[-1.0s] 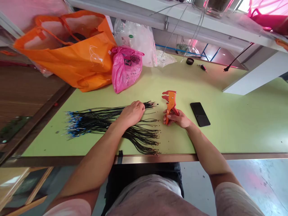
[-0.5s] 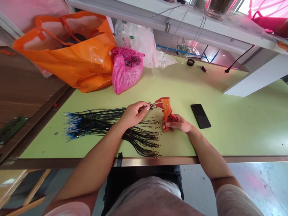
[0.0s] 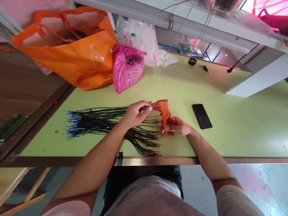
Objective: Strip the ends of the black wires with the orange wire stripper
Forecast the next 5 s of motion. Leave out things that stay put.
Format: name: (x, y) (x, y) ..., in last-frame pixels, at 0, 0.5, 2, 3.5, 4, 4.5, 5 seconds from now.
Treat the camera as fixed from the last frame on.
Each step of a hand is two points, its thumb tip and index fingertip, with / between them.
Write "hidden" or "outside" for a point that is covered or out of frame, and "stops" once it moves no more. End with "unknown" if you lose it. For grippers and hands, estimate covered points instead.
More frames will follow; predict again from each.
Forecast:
orange wire stripper: (165, 113) (165, 114) (166, 111) (176, 106) stops
left hand: (152, 109)/(151, 110) (151, 110)/(149, 111) (152, 109)/(150, 111) (142, 109)/(142, 109) (142, 111)/(142, 113) (142, 111)/(141, 113) (150, 111)/(150, 110)
right hand: (165, 129)/(161, 125) (164, 129)/(161, 127) (161, 123)/(169, 126) (173, 116)/(168, 113) (172, 116)/(168, 113) (172, 116)/(167, 113) (170, 117)/(166, 114)

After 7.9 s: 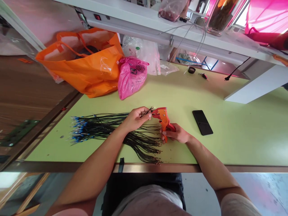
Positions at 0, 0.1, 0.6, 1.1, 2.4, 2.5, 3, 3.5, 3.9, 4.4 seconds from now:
orange wire stripper: (164, 121) (164, 121) (164, 121) (164, 121) (177, 110) (176, 111) (165, 116) (162, 122) (173, 113) (173, 112)
left hand: (154, 115)/(150, 117) (154, 115)/(150, 116) (154, 115)/(151, 116) (154, 115)/(151, 117) (157, 124)/(157, 121) (157, 124)/(157, 121) (159, 121)/(155, 119) (155, 120)/(153, 119) (155, 118)/(153, 119) (156, 117)/(153, 118)
right hand: (163, 133)/(162, 133) (163, 134)/(161, 133) (162, 133)/(162, 134) (161, 134)/(165, 136) (173, 121)/(171, 119) (172, 122)/(170, 119) (162, 135)/(160, 128) (163, 139)/(160, 135) (170, 124)/(166, 122) (169, 125)/(167, 122)

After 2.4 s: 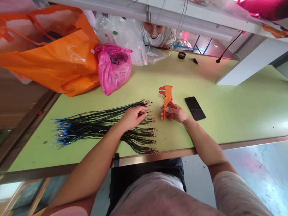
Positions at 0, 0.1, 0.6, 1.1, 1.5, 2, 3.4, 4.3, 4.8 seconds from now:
orange wire stripper: (168, 98) (167, 99) (156, 106) (153, 113) (164, 102) (164, 101) (162, 103) stops
black wire with blue tip: (107, 120) (107, 120) (107, 119) (104, 119) (103, 119) (103, 117) (110, 113) stops
left hand: (149, 115)/(149, 112) (149, 115)/(149, 112) (150, 112)/(147, 110) (146, 111)/(145, 111) (146, 109)/(144, 111) (146, 108)/(144, 110) (144, 107)/(145, 107) stops
right hand: (165, 110)/(163, 108) (164, 111)/(162, 109) (154, 125)/(152, 119) (155, 129)/(153, 126) (161, 113)/(158, 112) (161, 114)/(159, 112) (162, 117)/(159, 115) stops

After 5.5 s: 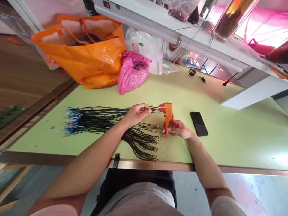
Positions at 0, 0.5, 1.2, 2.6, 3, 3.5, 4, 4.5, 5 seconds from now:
orange wire stripper: (169, 116) (167, 117) (165, 119) (165, 118) (167, 119) (170, 115) (171, 114) (161, 123) (158, 128)
left hand: (153, 111)/(150, 112) (152, 110)/(147, 113) (154, 112)/(150, 112) (155, 113)/(151, 113) (155, 109)/(151, 110) (156, 112)/(153, 113) (155, 121)/(154, 123) (156, 121)/(156, 119) (158, 116)/(154, 116)
right hand: (167, 129)/(163, 127) (166, 132)/(162, 128) (165, 134)/(160, 130) (160, 129)/(166, 132) (165, 132)/(162, 130) (168, 129)/(165, 127) (168, 126)/(165, 124) (159, 138)/(157, 131) (158, 144)/(154, 137)

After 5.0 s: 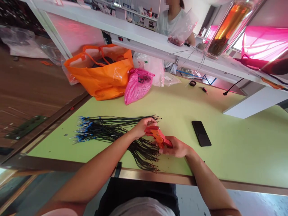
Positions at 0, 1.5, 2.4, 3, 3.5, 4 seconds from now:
orange wire stripper: (159, 137) (168, 129) stops
right hand: (159, 154)/(156, 146) (167, 141)/(165, 140) (165, 140)/(162, 139) (164, 138)/(165, 141) (163, 138)/(166, 142) (163, 140)/(164, 141)

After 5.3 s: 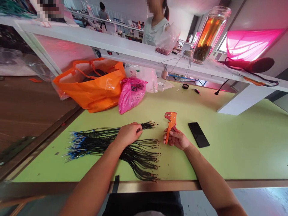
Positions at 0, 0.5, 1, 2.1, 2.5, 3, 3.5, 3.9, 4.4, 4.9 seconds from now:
left hand: (141, 131)/(140, 132) (139, 130)/(140, 132) (137, 130)/(140, 130) (145, 131)/(145, 132) (145, 131)/(146, 131) (147, 127)/(147, 127) stops
right hand: (170, 132)/(166, 131) (170, 133)/(165, 132) (169, 133)/(165, 132) (169, 135)/(165, 134) (168, 135)/(165, 134) (167, 136)/(164, 134) stops

